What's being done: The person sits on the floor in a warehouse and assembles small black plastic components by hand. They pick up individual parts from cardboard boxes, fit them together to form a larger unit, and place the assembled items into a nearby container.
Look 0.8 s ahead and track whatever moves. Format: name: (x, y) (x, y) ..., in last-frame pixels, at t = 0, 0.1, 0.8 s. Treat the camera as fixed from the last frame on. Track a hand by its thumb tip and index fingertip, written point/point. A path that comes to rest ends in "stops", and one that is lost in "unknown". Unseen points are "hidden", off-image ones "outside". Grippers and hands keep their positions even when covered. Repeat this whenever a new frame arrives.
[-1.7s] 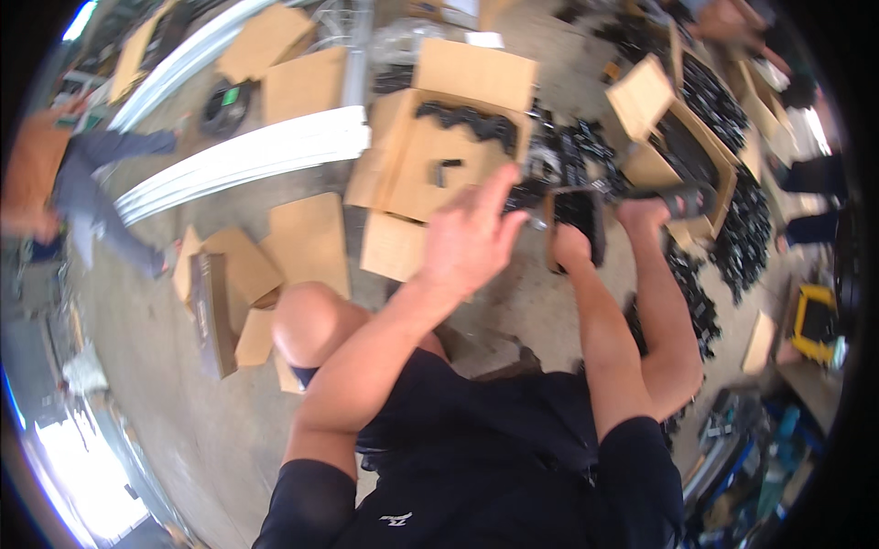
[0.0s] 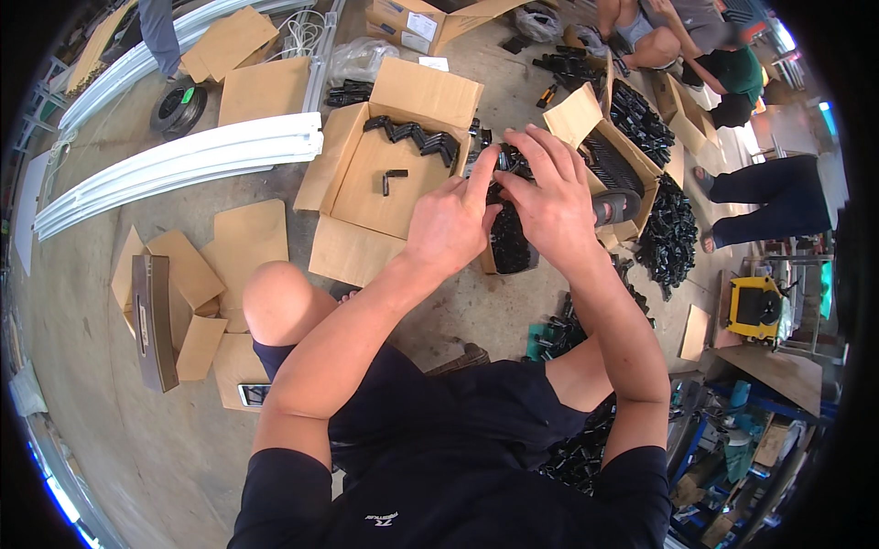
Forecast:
black plastic corner connector: (503, 159) (502, 159) (494, 184)
right hand: (518, 198)/(512, 182) (520, 198)/(512, 181) (546, 183)/(551, 154)

